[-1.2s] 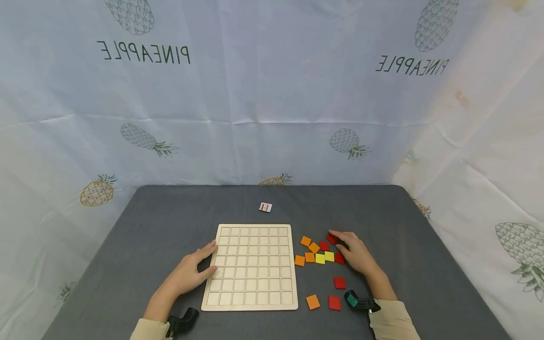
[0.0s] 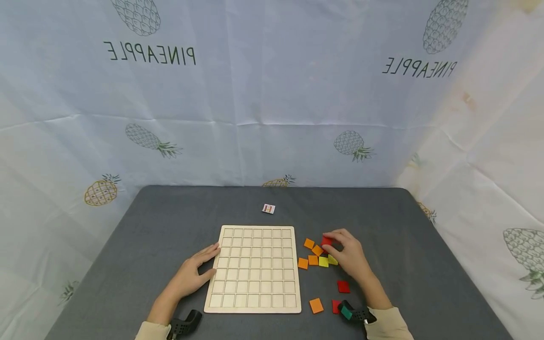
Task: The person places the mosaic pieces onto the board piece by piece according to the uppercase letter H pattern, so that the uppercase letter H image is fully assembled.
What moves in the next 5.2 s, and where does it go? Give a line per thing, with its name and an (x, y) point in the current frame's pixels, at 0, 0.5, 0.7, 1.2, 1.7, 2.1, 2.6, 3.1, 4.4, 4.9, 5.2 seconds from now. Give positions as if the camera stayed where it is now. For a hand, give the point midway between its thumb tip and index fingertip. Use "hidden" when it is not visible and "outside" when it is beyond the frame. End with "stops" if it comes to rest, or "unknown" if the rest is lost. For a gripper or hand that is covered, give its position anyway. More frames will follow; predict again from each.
red square tile: (327, 241) (284, 240) (270, 239) (241, 242) (237, 241) stops
red square tile: (344, 262) (344, 262) (344, 262) (344, 262) (344, 262) (344, 262) (344, 262) hidden (344, 262) (336, 257) (317, 249)
right hand: (324, 244) (280, 242) (264, 242) (235, 245) (231, 243) (246, 237) (292, 241) (332, 255) (345, 266) (337, 261) (318, 254)

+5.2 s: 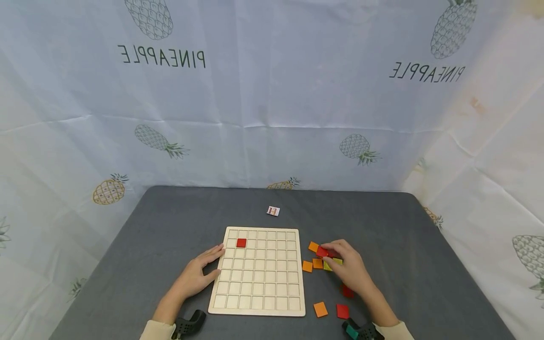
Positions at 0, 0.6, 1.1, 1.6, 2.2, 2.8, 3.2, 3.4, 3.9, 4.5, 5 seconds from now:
red square tile: (322, 252) (278, 247) (255, 249) (242, 252) stops
right hand: (323, 256) (278, 251) (253, 252) (240, 253) (238, 255) (261, 248) (305, 245) (323, 248) (337, 253) stops

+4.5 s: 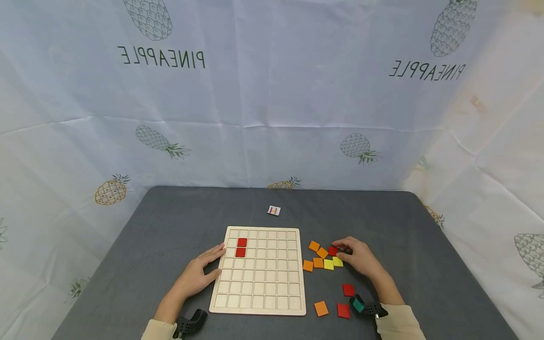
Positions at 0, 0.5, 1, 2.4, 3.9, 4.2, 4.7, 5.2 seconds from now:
red square tile: (333, 250) (332, 247) (331, 245) (279, 248) (238, 263) stops
right hand: (336, 252) (335, 250) (333, 249) (279, 251) (242, 262) (258, 256) (306, 266) (342, 286)

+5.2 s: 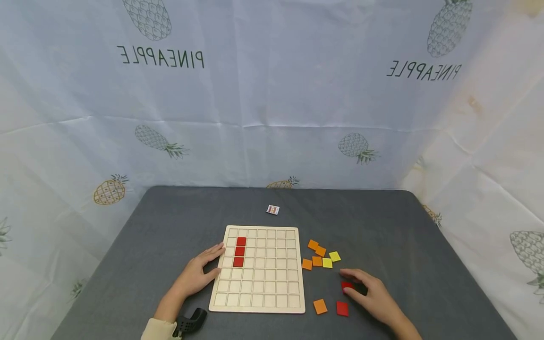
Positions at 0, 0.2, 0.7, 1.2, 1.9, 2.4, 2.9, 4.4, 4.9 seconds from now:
red square tile: (347, 286) (347, 286) (348, 287) (344, 282) (296, 274) (260, 268) (239, 273) stops
right hand: (341, 284) (344, 289) (347, 291) (342, 286) (294, 277) (258, 271) (236, 276) (233, 276) (240, 274)

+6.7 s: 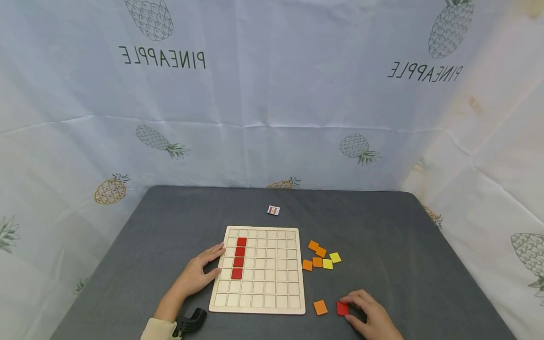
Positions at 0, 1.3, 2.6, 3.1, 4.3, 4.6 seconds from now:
red square tile: (343, 309) (268, 275) (234, 285) stops
right hand: (342, 315) (266, 280) (231, 291) (237, 282) (335, 258) (335, 260)

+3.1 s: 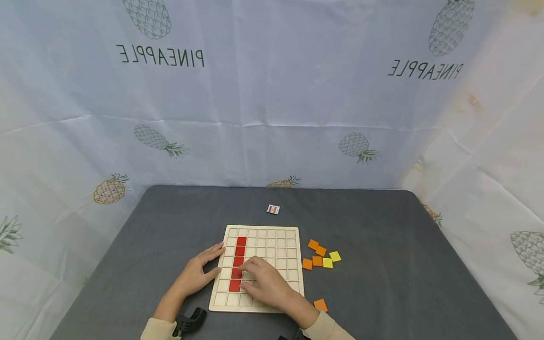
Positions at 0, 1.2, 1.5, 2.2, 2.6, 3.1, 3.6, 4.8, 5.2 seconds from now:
yellow square tile: (335, 256) (335, 256) (335, 257) (332, 253) (310, 254) (269, 257) (251, 261) stops
right hand: (237, 282) (335, 257) (335, 259) (332, 257) (310, 257) (267, 260) (247, 264) (284, 252) (316, 255)

